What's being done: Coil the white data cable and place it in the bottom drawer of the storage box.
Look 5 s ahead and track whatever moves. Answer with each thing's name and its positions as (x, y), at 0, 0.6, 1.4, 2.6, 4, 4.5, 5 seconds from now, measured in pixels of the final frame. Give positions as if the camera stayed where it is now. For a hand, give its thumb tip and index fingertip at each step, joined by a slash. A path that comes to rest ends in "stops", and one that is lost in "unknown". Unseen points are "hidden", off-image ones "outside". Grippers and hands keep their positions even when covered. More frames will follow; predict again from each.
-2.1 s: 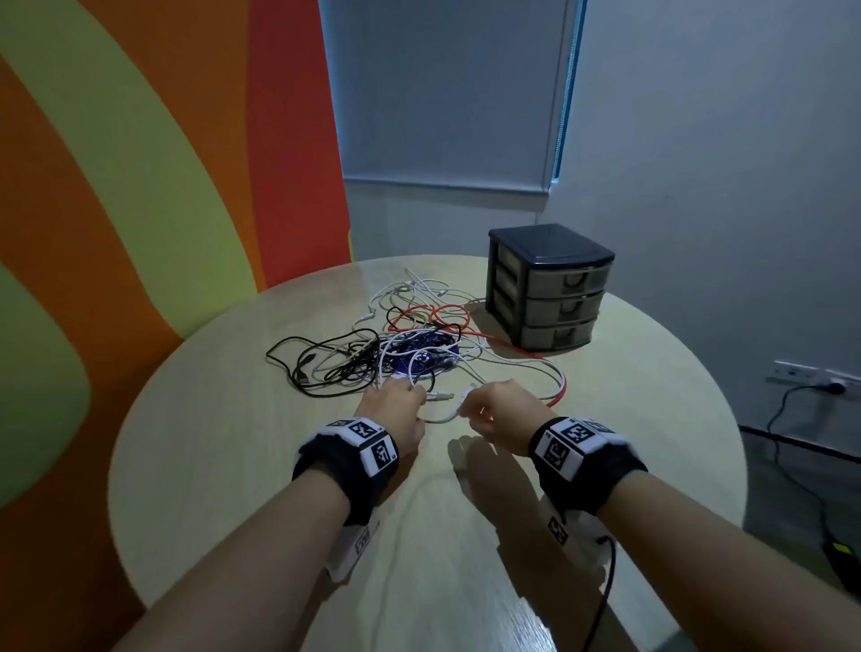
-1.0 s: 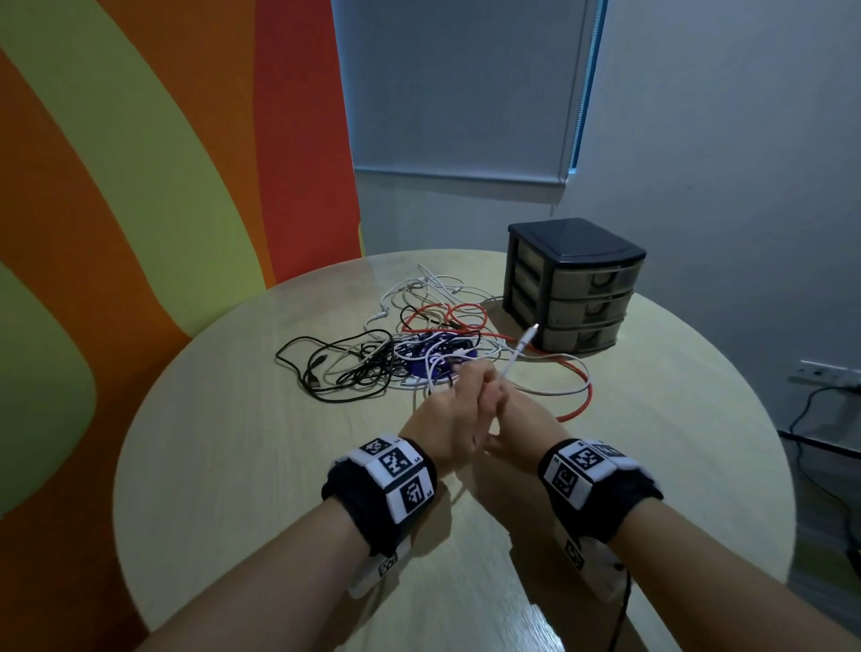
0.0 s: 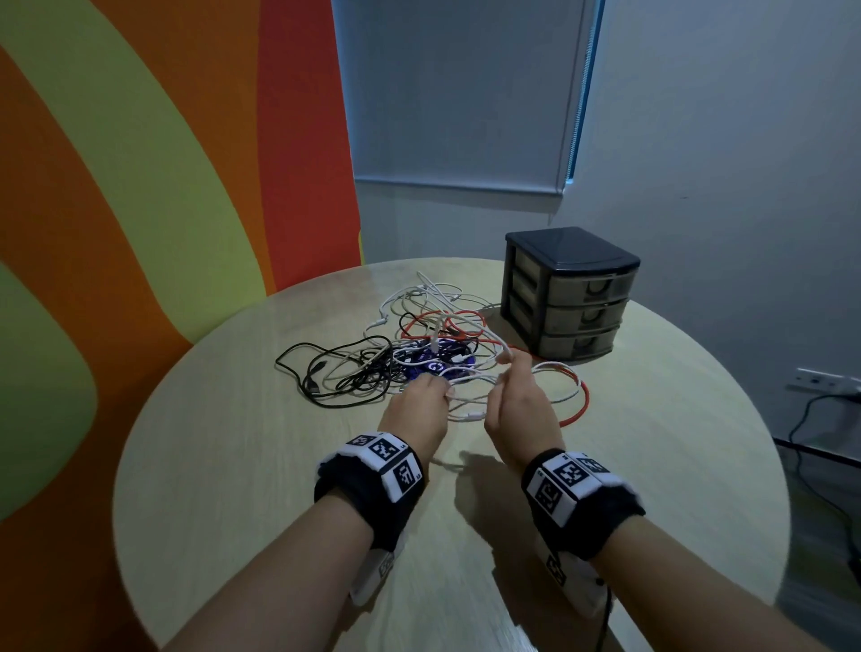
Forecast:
white data cable: (478, 379) (488, 400) (467, 373) (534, 375) (485, 361) (482, 362) (490, 369)
left hand: (444, 389)/(447, 388) (443, 389)/(451, 365) (391, 371)/(389, 330) (486, 397)/(477, 388) (498, 459)/(507, 427) (512, 459)/(509, 423) (490, 429)/(478, 436)
right hand: (497, 380)/(495, 356) (507, 403)/(497, 372) (499, 377)/(504, 393) (487, 373)/(486, 402) (514, 362)/(501, 360) (509, 368)/(497, 369) (513, 373)/(505, 379)

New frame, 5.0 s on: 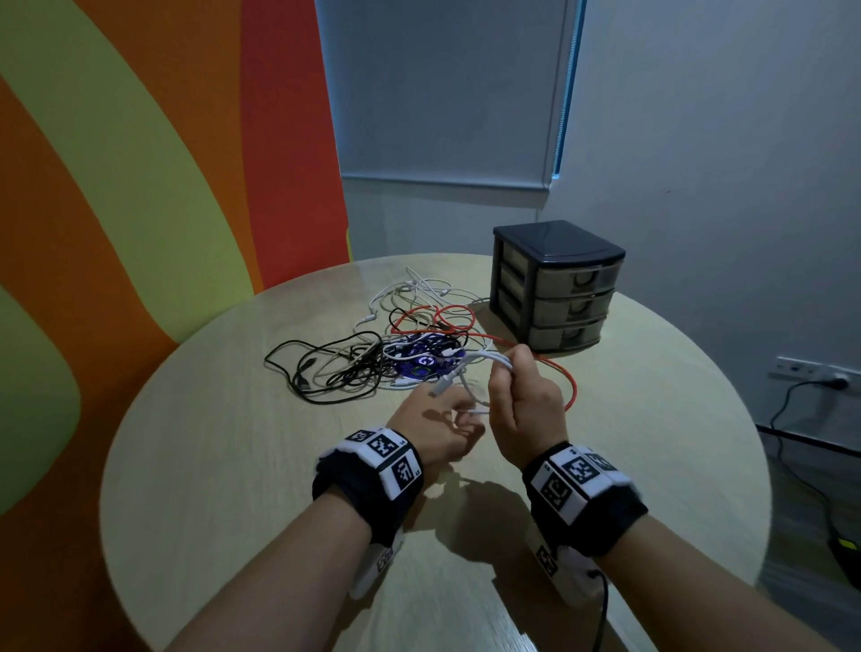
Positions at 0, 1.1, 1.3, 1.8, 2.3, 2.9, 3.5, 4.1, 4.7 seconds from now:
white data cable: (479, 360) (465, 399) (456, 377) (515, 343) (520, 332) (524, 332) (503, 341) (485, 353) (526, 349)
left hand: (480, 420)/(468, 427) (435, 366)/(412, 376) (433, 360)/(425, 368) (483, 386)/(494, 362) (470, 376)/(475, 369) (487, 410)/(490, 419) (467, 393)/(447, 403) (454, 363)/(459, 366) (480, 387)/(487, 379)
right hand: (501, 363)/(494, 369) (486, 368)/(493, 391) (446, 394)/(446, 399) (489, 355)/(481, 355) (496, 360)/(487, 348) (504, 354)/(499, 346) (510, 348)/(490, 358) (464, 367)/(460, 379) (489, 363)/(486, 365)

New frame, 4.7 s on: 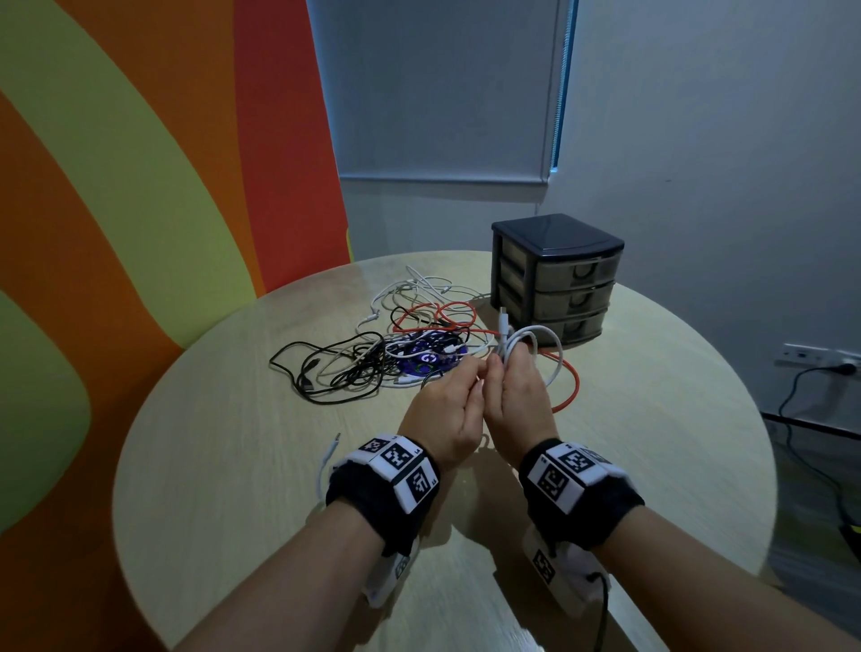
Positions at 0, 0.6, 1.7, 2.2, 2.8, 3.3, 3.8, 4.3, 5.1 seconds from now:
white data cable: (526, 343) (489, 367) (485, 388) (484, 396) (488, 393) (483, 388) (518, 349) (531, 366) (512, 391)
left hand: (481, 382)/(489, 374) (487, 383)/(481, 328) (464, 367)/(461, 366) (481, 364)/(477, 370) (467, 383)/(477, 387) (454, 379)/(468, 367) (507, 403)/(502, 436) (505, 405)/(467, 443) (464, 372)/(456, 374)
right hand: (490, 357)/(488, 360) (497, 349)/(488, 381) (485, 369)/(479, 386) (487, 340)/(497, 380) (493, 358)/(489, 381) (484, 356)/(468, 373) (556, 303)/(536, 337) (539, 320)/(538, 355) (510, 357)/(520, 382)

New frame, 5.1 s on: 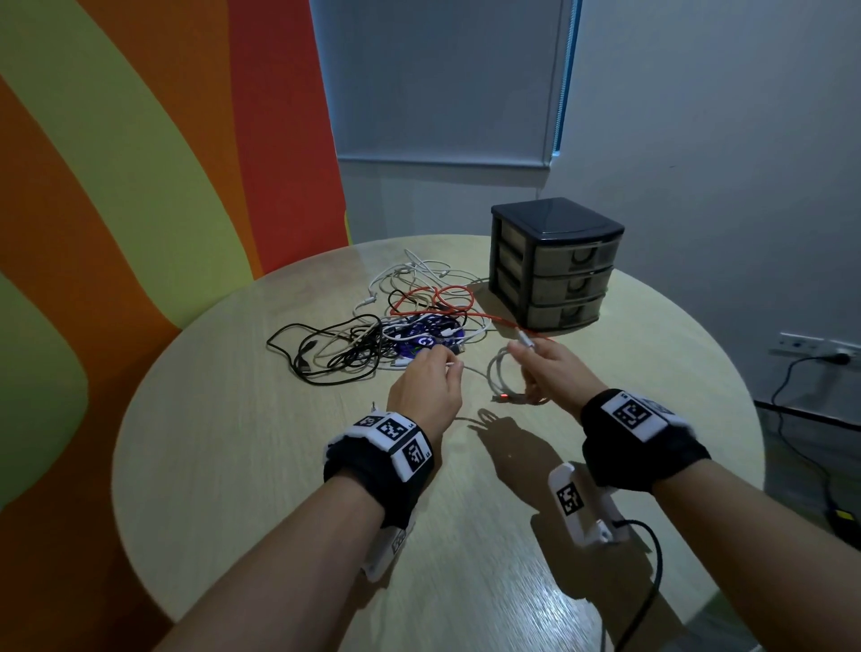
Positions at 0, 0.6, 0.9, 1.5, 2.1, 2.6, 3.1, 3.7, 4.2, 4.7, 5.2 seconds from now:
white data cable: (507, 374) (528, 362) (494, 377) (506, 372) (500, 356) (511, 369) (480, 375) (485, 374) (492, 380) stops
left hand: (460, 354)/(452, 356) (435, 363)/(414, 370) (453, 350)/(448, 361) (499, 377)/(512, 347) (508, 383)/(485, 405) (492, 380)/(479, 372) (453, 366)/(462, 324) (460, 343)/(459, 305) (470, 353)/(482, 324) (463, 352)/(467, 338) (467, 352)/(474, 344)
right hand: (506, 340)/(515, 365) (522, 328)/(526, 347) (497, 345)/(495, 362) (508, 318)/(492, 358) (518, 331)/(512, 346) (536, 317)/(531, 352) (490, 324)/(489, 361) (503, 315)/(500, 358) (507, 321)/(508, 357) (508, 345)/(492, 363) (492, 334)/(488, 361)

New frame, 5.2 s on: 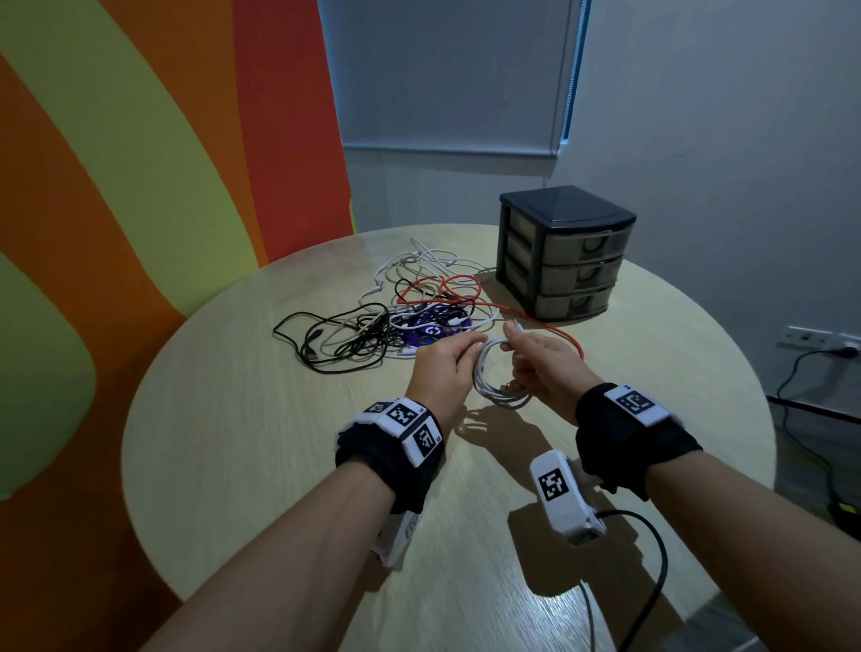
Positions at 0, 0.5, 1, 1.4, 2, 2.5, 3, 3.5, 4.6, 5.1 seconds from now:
white data cable: (496, 372) (502, 358) (485, 360) (499, 374) (502, 366) (493, 355) (479, 353) (474, 353) stops
left hand: (477, 340)/(483, 332) (468, 331)/(473, 327) (451, 324)/(453, 312) (477, 340)/(476, 344) (490, 346)/(492, 341) (468, 334)/(473, 339) (448, 330)/(453, 325) (443, 331)/(449, 323) (444, 331)/(453, 319) (439, 330)/(445, 317)
right hand: (503, 323)/(498, 350) (522, 315)/(514, 338) (490, 322)/(500, 341) (501, 329)/(506, 352) (516, 312)/(503, 345) (503, 313)/(499, 326) (480, 315)/(485, 318) (494, 317)/(489, 325) (499, 346)/(488, 326) (495, 365)/(477, 343)

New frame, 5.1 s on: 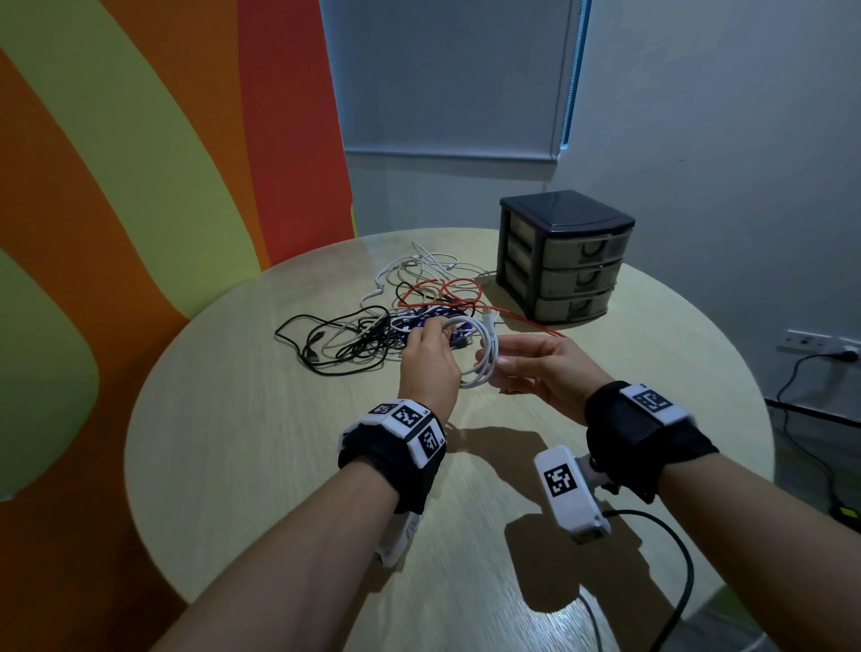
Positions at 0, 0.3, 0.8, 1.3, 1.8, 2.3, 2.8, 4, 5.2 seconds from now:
left hand: (439, 333)/(446, 320) (439, 331)/(449, 317) (437, 330)/(450, 317) (438, 331)/(447, 319) (437, 340)/(446, 326) (445, 354)/(458, 329) (458, 342)/(467, 323) (449, 344)/(458, 328) (440, 340)/(444, 318)
right hand: (494, 367)/(477, 345) (492, 368)/(486, 358) (501, 365)/(492, 372) (501, 362)/(484, 373) (498, 369)/(466, 365) (453, 351)/(473, 375) (486, 347)/(499, 337) (502, 320)/(503, 325) (505, 333)/(480, 334)

